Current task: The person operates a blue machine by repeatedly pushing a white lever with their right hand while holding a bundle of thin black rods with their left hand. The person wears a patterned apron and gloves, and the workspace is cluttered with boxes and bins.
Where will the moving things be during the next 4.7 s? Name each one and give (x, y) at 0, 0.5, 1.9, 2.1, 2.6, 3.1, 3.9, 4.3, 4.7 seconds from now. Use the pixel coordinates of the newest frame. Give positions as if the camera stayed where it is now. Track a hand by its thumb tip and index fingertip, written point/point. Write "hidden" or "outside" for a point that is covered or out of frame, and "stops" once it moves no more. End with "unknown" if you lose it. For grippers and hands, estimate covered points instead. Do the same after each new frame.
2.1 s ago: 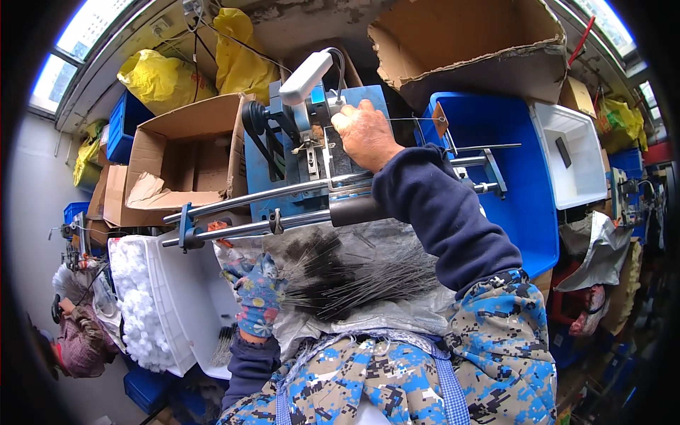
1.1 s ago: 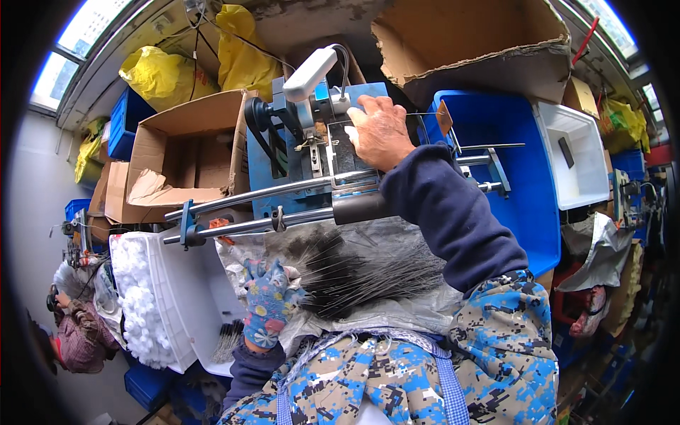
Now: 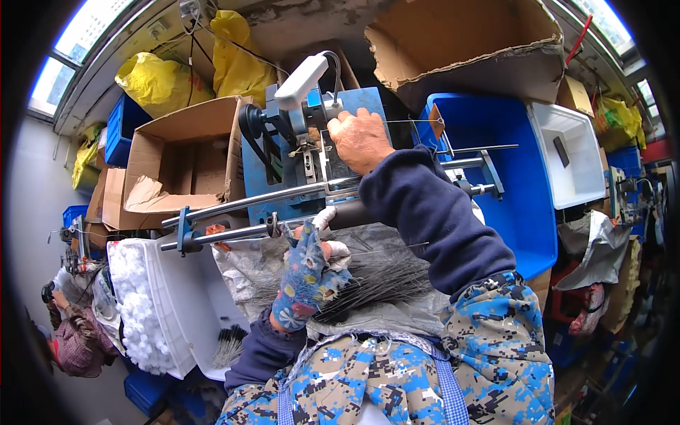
sliding carriage with black grip: (363, 212) (363, 212) (436, 184) (439, 184) hidden hidden (362, 214) stops
thin metal rod: (391, 121) (389, 121) (376, 122) (370, 122) (347, 127) (467, 70) hidden hidden hidden
thin metal rod: (372, 251) (373, 249) hidden hidden hidden hidden (314, 262) (374, 171) (394, 120)
left hand: (343, 263)/(346, 250) (344, 261)/(344, 252) (446, 111)/(442, 97) (446, 110)/(442, 98) (436, 107)/(431, 96) (440, 85)/(441, 88) (249, 269)/(252, 260) (303, 282)/(296, 260) (287, 283)/(280, 256)
right hand: (341, 137)/(339, 133) (337, 136)/(336, 132) (345, 164)/(343, 145) (357, 167)/(357, 144) (349, 168)/(349, 144) (345, 165)/(342, 142) (398, 247)/(383, 233) (366, 189)/(345, 177) (343, 132)/(341, 128)

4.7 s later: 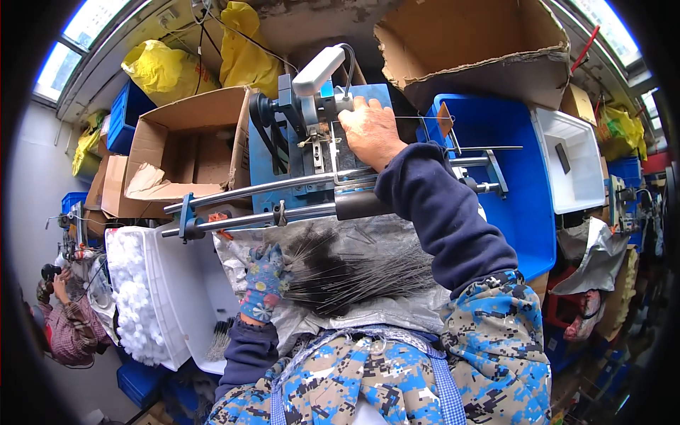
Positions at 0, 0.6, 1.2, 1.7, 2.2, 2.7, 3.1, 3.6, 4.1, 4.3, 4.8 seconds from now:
sliding carriage with black grip: (372, 204) (372, 204) (372, 204) (372, 204) (372, 204) (361, 206) (333, 209) (371, 204) stops
thin metal rod: (402, 117) (399, 118) (399, 118) (397, 118) (392, 115) (377, 118) (352, 120) (381, 116) hidden hidden hidden
thin metal rod: hidden hidden hidden (327, 269) (331, 269) (334, 272) (327, 273) (331, 265) (322, 260) (382, 147) (399, 118)
left hand: (288, 276)/(281, 248) (290, 277)/(289, 259) (301, 275)/(304, 261) (308, 273)/(312, 265) (312, 278)/(313, 266) (317, 279)/(321, 269) (311, 278)/(312, 269) (306, 271)/(307, 262) (342, 271)/(332, 255) (306, 268)/(299, 255) (289, 276)/(283, 261)
right hand: (351, 126)/(349, 122) (350, 129)/(347, 127) (348, 129)/(345, 127) (347, 130)/(345, 128) (352, 130)/(357, 118) (350, 158)/(364, 121) (327, 163)/(343, 126) (398, 126)/(395, 122) (333, 267)/(320, 255) (378, 164)/(366, 159) (350, 128)/(348, 124)

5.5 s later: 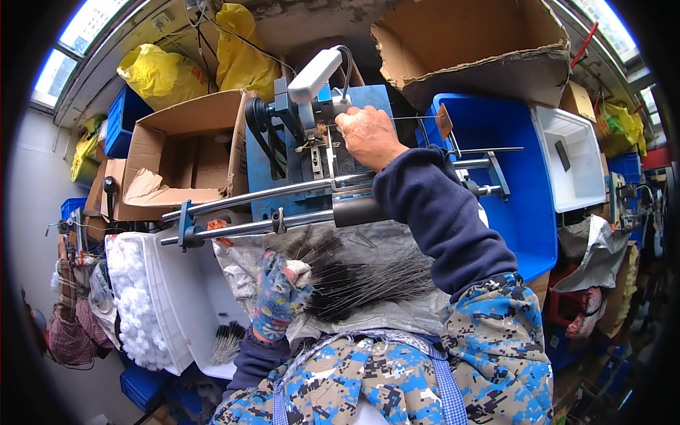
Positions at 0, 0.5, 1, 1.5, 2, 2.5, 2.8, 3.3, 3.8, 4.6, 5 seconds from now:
sliding carriage with black grip: (370, 210) (370, 210) (370, 210) (376, 210) (319, 218) (375, 209) stops
thin metal rod: (399, 118) (399, 121) (397, 117) (385, 119) (344, 124) (380, 121) (387, 127) hidden hidden hidden hidden
thin metal rod: hidden (329, 273) (334, 275) (345, 273) (338, 275) (332, 273) (329, 273) (318, 272) (402, 116) (399, 119) (398, 120)
left hand: (305, 280)/(305, 268) (312, 280)/(315, 273) (316, 282)/(319, 272) (327, 279)/(330, 272) (320, 281)/(323, 275) (315, 279)/(317, 272) (313, 279)/(310, 271) (339, 289)/(329, 268) (301, 278)/(288, 254) (302, 277)/(298, 262) (304, 275)/(302, 261)
right hand: (347, 130)/(344, 127) (346, 135)/(346, 131) (345, 133)/(342, 131) (366, 162)/(376, 127) (313, 166)/(328, 129) (387, 132)/(389, 110) (414, 140)/(412, 140) (331, 290)/(319, 282) (353, 127)/(350, 124) (347, 133)/(348, 129) (349, 133)/(347, 129)

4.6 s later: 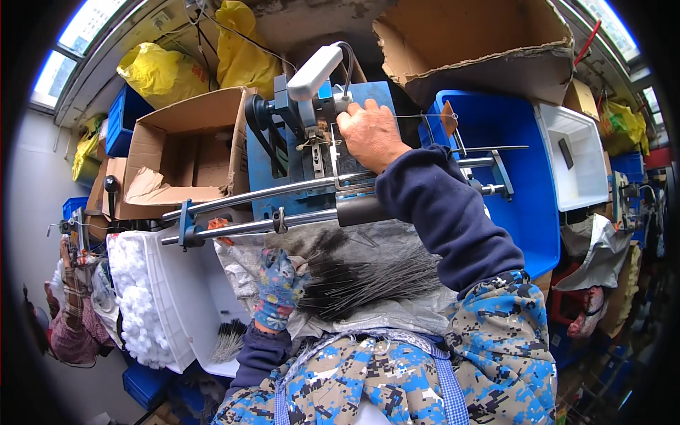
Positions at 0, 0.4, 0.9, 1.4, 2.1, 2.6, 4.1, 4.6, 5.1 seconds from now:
sliding carriage with black grip: (374, 209) (374, 209) (374, 209) (374, 209) (379, 208) (340, 214) (372, 209) stops
thin metal rod: (402, 116) (401, 117) (401, 116) (400, 115) (388, 116) (358, 120) hidden hidden hidden
thin metal rod: hidden hidden hidden (329, 262) (340, 264) (332, 267) (402, 162) (409, 122) (406, 122)
left hand: (304, 276)/(299, 260) (305, 274)/(303, 260) (307, 275)/(308, 261) (309, 277)/(313, 261) (321, 277)/(324, 263) (321, 281)/(316, 268) (327, 274)/(319, 253) (305, 264)/(296, 240) (305, 268)/(305, 259)
right hand: (349, 130)/(349, 127) (350, 130)/(349, 126) (350, 131)/(349, 127) (345, 129)/(344, 128) (370, 160)/(381, 122) (331, 165)/(346, 125) (387, 185)/(367, 173) (358, 130)/(359, 122) (355, 129)/(355, 125)

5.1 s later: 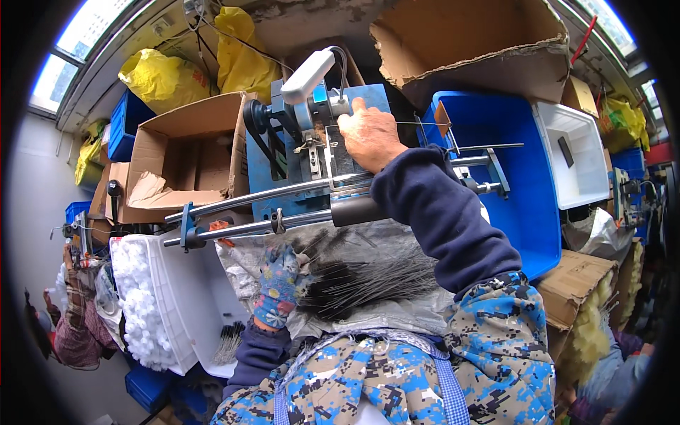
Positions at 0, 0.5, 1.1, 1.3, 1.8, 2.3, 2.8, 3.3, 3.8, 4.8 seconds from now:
sliding carriage with black grip: (369, 210) (369, 210) (371, 208) (353, 212) (370, 209) stops
thin metal rod: (402, 123) (396, 116) (383, 118) (364, 122) (380, 118) (383, 124) hidden hidden hidden hidden
thin metal rod: hidden hidden (342, 264) (335, 268) (319, 264) (312, 263) (311, 262) (404, 116) (398, 118) (394, 117)
left hand: (305, 269)/(305, 260) (315, 277)/(316, 262) (325, 274)/(327, 262) (321, 279)/(321, 266) (307, 278)/(308, 266) (302, 273)/(299, 265) (345, 278)/(338, 260) (294, 275)/(281, 251) (294, 278)/(281, 255) (307, 275)/(306, 262)
right hand: (351, 131)/(352, 127) (344, 129)/(342, 127) (360, 160)/(372, 125) (339, 160)/(356, 123) (361, 163)/(370, 133) (407, 135)/(402, 135) (319, 277)/(305, 265) (352, 125)/(351, 123) (349, 132)/(348, 127) (345, 132)/(343, 130)

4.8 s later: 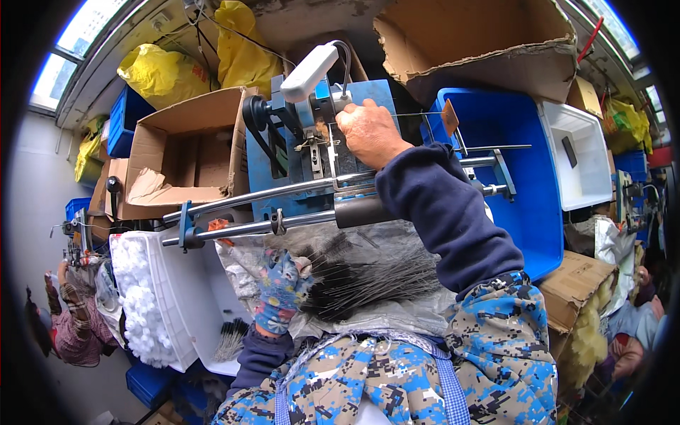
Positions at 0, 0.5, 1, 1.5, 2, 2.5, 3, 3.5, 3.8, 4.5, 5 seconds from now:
sliding carriage with black grip: (372, 211) (373, 212) (376, 211) (328, 218) (377, 211) stops
thin metal rod: (398, 114) (384, 115) (385, 115) (350, 120) (386, 116) (394, 132) hidden hidden hidden hidden hidden
thin metal rod: hidden hidden (329, 270) (330, 272) (326, 267) (317, 271) (307, 279) (419, 133) (403, 115) stops
left hand: (307, 275)/(307, 262) (303, 277)/(305, 267) (314, 280)/(315, 271) (314, 283)/(314, 270) (311, 280)/(313, 267) (310, 282)/(306, 271) (337, 287)/(327, 266) (304, 274)/(298, 254) (302, 278)/(286, 250) (302, 278)/(291, 256) (307, 280)/(303, 260)
right hand: (348, 129)/(346, 127) (366, 151)/(376, 122) (363, 157)/(376, 121) (316, 166)/(333, 125) (375, 157)/(382, 127) (419, 146)/(417, 149) (316, 303)/(303, 286) (378, 134)/(372, 130) (350, 126)/(349, 125) stops

